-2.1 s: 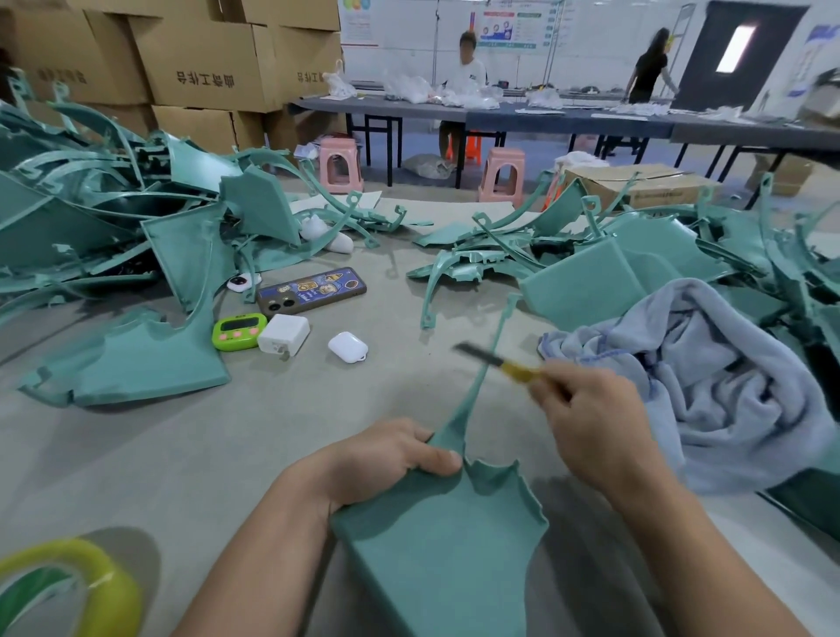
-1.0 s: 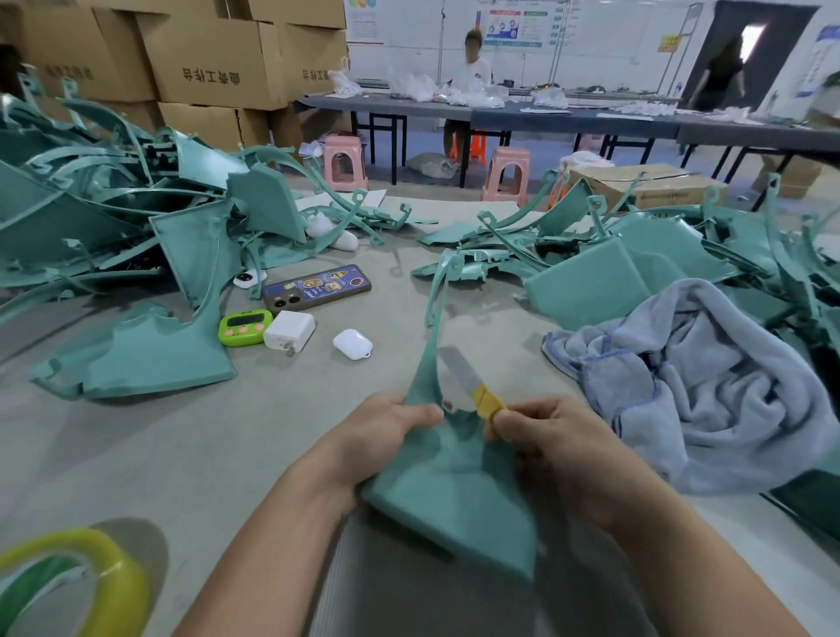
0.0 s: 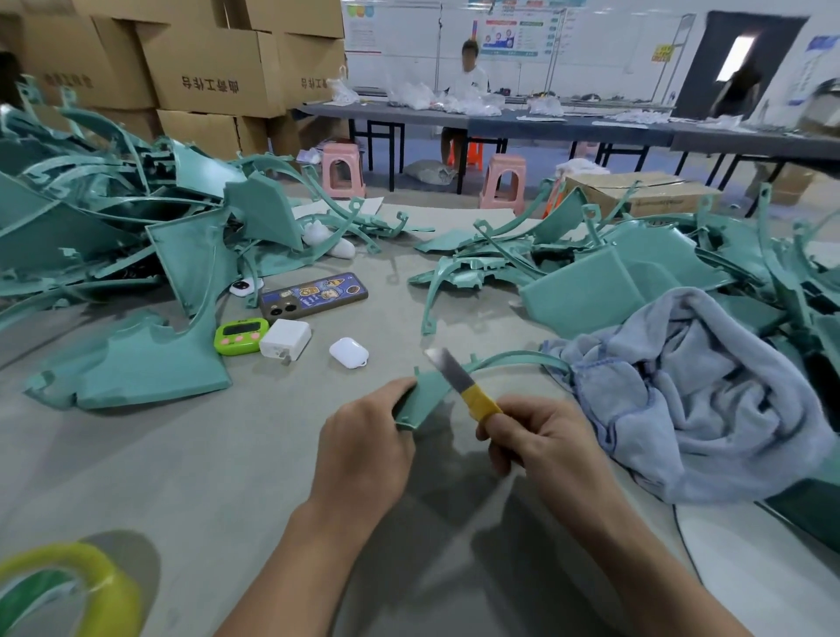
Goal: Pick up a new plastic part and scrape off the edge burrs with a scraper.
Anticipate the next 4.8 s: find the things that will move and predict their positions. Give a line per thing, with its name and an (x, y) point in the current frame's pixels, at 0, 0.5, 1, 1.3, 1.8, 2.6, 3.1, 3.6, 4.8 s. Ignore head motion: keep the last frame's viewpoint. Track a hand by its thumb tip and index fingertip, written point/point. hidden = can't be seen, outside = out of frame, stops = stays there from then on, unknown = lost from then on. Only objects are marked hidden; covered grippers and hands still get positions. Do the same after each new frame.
teal plastic part with curved arm: (433, 391) (432, 387) (430, 386) (421, 385) (401, 379) (420, 411) (422, 411) (421, 438) (450, 353)
yellow-handled scraper blade: (471, 393) (497, 384) (596, 388) (569, 378) (549, 352) (510, 381) (590, 345) (519, 408) (556, 344)
left hand: (398, 423)/(417, 375) (390, 415)/(419, 374) (384, 416)/(415, 380) (382, 403)/(412, 367) (396, 389)/(390, 374) (401, 411)/(408, 403) (405, 410)/(412, 399) (402, 408)/(417, 414) (407, 401)/(420, 350)
right hand: (484, 417)/(482, 441) (511, 407)/(517, 433) (605, 382)/(608, 429) (576, 375)/(581, 427) (556, 382)/(551, 412) (536, 395)/(554, 421) (606, 367)/(618, 406) (547, 410)/(565, 437) (563, 374)/(544, 394)

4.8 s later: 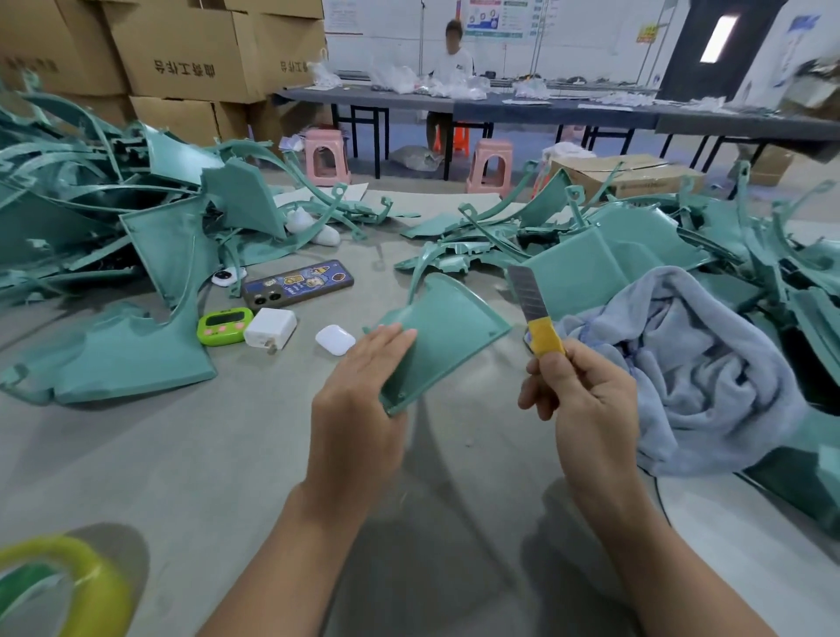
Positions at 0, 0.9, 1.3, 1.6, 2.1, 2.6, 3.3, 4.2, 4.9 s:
teal plastic part with curved arm: (436, 335) (429, 328) (449, 349) (514, 367) (426, 381) (402, 362) (401, 355) (461, 379) (412, 349)
yellow-handled scraper blade: (539, 323) (534, 330) (560, 319) (572, 317) (503, 335) (502, 349) (501, 351) (507, 356) (504, 347)
left hand: (394, 384)/(406, 333) (376, 381)/(390, 331) (385, 400)/(416, 341) (402, 401)/(449, 332) (412, 376)/(416, 372) (381, 356)/(384, 351) (378, 354)/(381, 345) (420, 359)/(442, 356) (386, 349)/(400, 355)
right hand: (547, 352)/(529, 372) (551, 359)/(557, 399) (560, 350)/(547, 374) (555, 352)/(555, 360) (501, 366)/(497, 383) (514, 376)/(513, 397) (513, 380)/(511, 407) (514, 382)/(516, 398) (510, 374)/(502, 395)

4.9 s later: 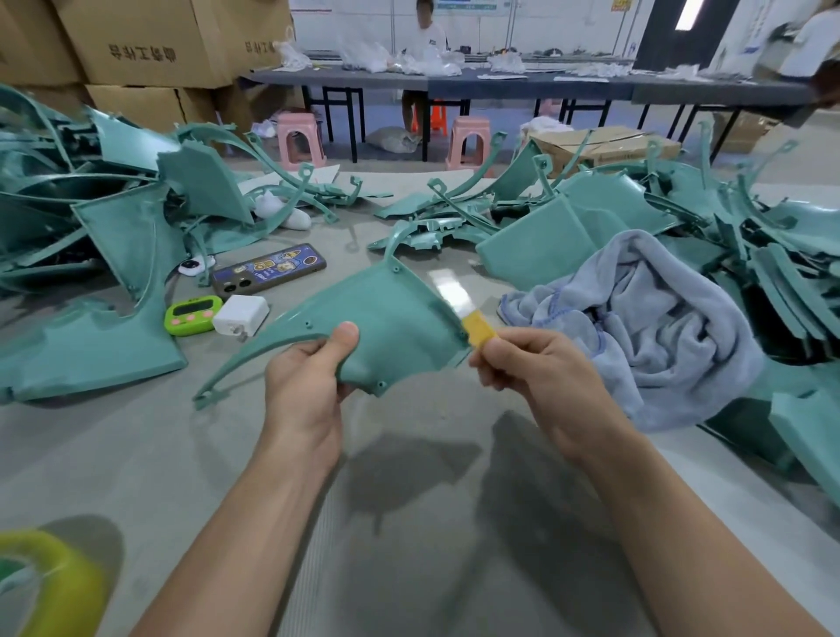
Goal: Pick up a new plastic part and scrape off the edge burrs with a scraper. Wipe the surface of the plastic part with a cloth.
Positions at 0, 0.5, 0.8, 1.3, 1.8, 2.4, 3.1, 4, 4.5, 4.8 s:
teal plastic part with curved arm: (381, 326) (351, 310) (356, 316) (350, 321) (432, 371) (396, 340) (357, 318) (364, 346) (367, 318) (391, 314)
yellow-handled scraper blade: (471, 318) (459, 336) (452, 347) (500, 320) (492, 337) (478, 367) stops
light blue-gray cloth: (646, 328) (646, 328) (646, 328) (646, 328) (646, 328) (646, 328) (653, 327) (522, 355) (527, 349) (543, 335)
left hand: (354, 327)/(367, 332) (313, 313)/(313, 307) (318, 315)/(317, 314) (319, 322)/(318, 323) (397, 344)/(400, 336) (429, 374)/(378, 288) (373, 357)/(375, 311) (377, 390)/(395, 336) (380, 383)/(395, 320) (398, 373)/(410, 305)
right hand: (479, 344)/(470, 365) (481, 353)/(478, 372) (472, 361)/(477, 378) (513, 347)/(507, 367) (471, 358)/(454, 363) (440, 369)/(401, 337) (563, 325)/(553, 325) (389, 290)/(391, 297) (396, 289)/(414, 249) (454, 240)/(468, 248)

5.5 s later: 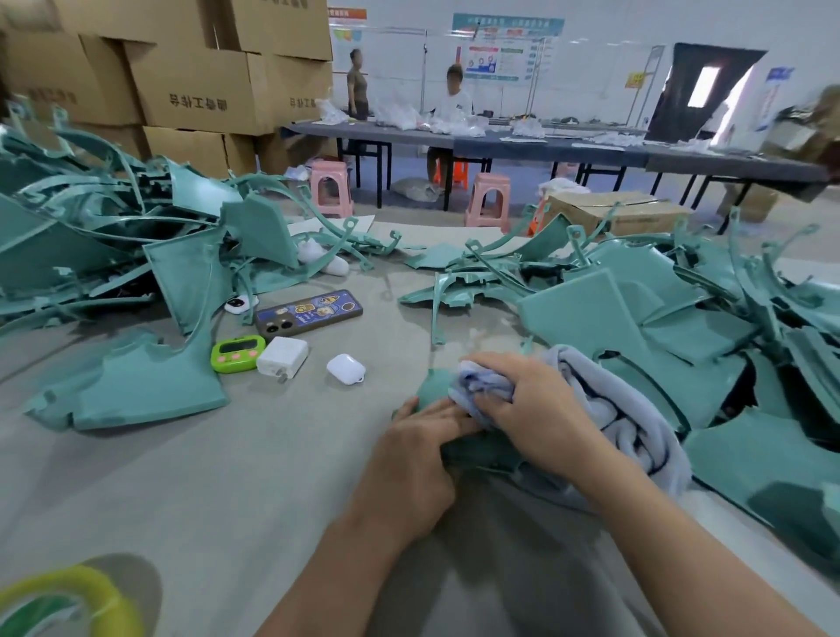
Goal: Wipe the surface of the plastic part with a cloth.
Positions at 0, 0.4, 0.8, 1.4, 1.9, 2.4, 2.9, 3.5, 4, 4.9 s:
teal plastic part with curved arm: (466, 423) (453, 406) (430, 433) (450, 416) (452, 413) (442, 427) (442, 427) (438, 432) (412, 386) (491, 459)
light blue-gray cloth: (604, 423) (597, 425) (586, 432) (614, 415) (577, 404) (566, 411) (562, 411) (577, 410) (609, 396) (586, 398)
left hand: (445, 464)/(485, 403) (422, 420)/(406, 382) (404, 443)/(425, 406) (393, 446)/(435, 398) (390, 444)/(437, 395) (404, 393)/(384, 428) (400, 391)/(380, 425) (393, 388)/(380, 421) (376, 382)/(365, 414) (444, 416)/(460, 414)
right hand: (482, 391)/(478, 399) (495, 458)/(451, 426) (444, 402)/(425, 394) (513, 368)/(507, 373) (507, 333)/(509, 329) (487, 341)/(486, 349) (479, 341)/(498, 339) (474, 363)/(487, 373) (497, 387)/(480, 339) (517, 499)/(505, 479)

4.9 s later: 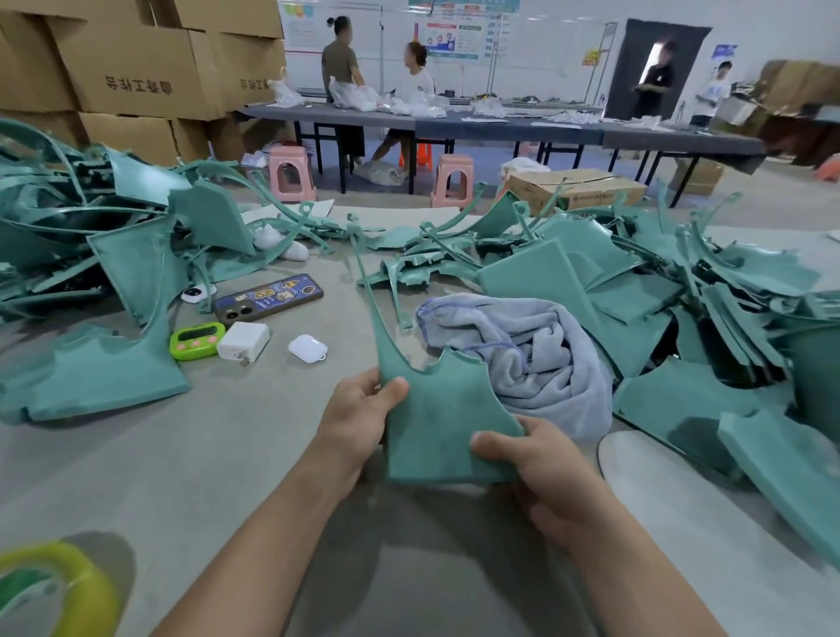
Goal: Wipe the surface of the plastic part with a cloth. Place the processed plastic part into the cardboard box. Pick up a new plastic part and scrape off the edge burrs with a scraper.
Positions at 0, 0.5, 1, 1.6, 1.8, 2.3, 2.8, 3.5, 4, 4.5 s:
teal plastic part with curved arm: (444, 418) (459, 418) (755, 587) outside outside outside hidden hidden hidden hidden
light blue-gray cloth: (532, 357) (532, 357) (532, 357) (532, 357) (532, 357) (532, 357) (532, 357) (530, 355) (536, 340) (536, 340)
teal plastic part with curved arm: (423, 265) (423, 265) (423, 265) (423, 265) (423, 265) (423, 265) (423, 265) (423, 265) (423, 265) (404, 264)
left hand: (400, 383)/(415, 380) (443, 401)/(429, 391) (709, 535)/(709, 503) outside outside outside (645, 502)/(684, 499) (390, 360)/(374, 323) (380, 359)/(374, 324) (366, 360)/(376, 329)
right hand: (467, 449)/(456, 434) (482, 411)/(467, 419) (776, 607)/(739, 557) outside outside outside (695, 503)/(665, 481) (438, 317)/(453, 288) (387, 290)/(403, 313) (368, 311)/(372, 315)

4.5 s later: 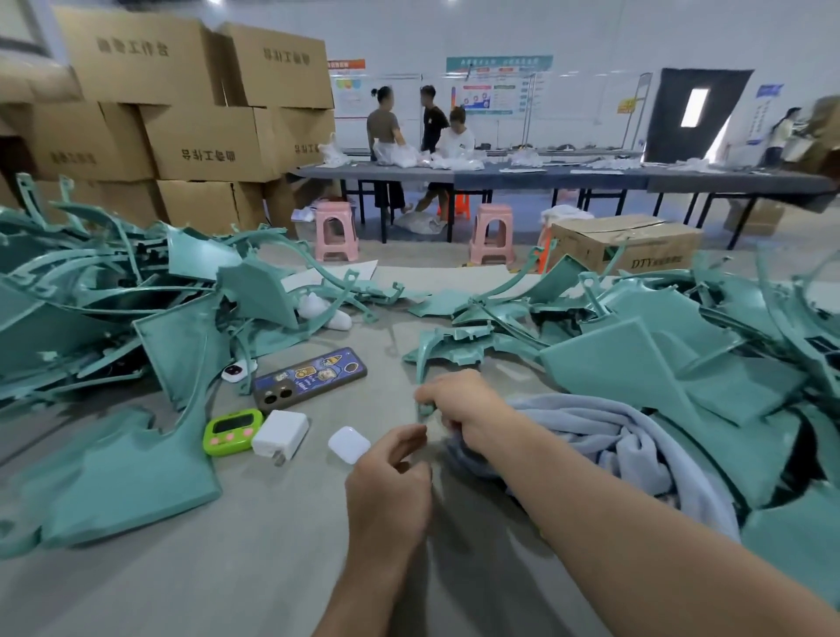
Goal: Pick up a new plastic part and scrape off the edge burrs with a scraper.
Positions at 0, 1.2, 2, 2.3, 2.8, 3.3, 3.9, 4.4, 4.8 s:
yellow-handled scraper blade: (544, 526) (544, 526) (560, 464) (557, 461) (504, 461) (548, 433) (545, 440) (574, 432) (582, 431)
teal plastic part with curved arm: (457, 341) (459, 415) (444, 440) (449, 435) (442, 440) (444, 440) (437, 438) (422, 429) (436, 392)
left hand: (417, 467)/(428, 428) (417, 443)/(431, 464) (404, 486)/(406, 421) (442, 468)/(437, 441) (433, 455)/(431, 437) (434, 457)/(434, 443) (431, 453)/(434, 439) (411, 448)/(418, 431) (407, 420)/(421, 426)
right hand: (418, 400)/(422, 405) (555, 519)/(592, 536) (579, 498)/(590, 501) (570, 494)/(561, 503) (513, 475)/(524, 503) (561, 449)/(566, 477) (559, 454)/(568, 490) (577, 455)/(583, 488) (590, 455)/(588, 486)

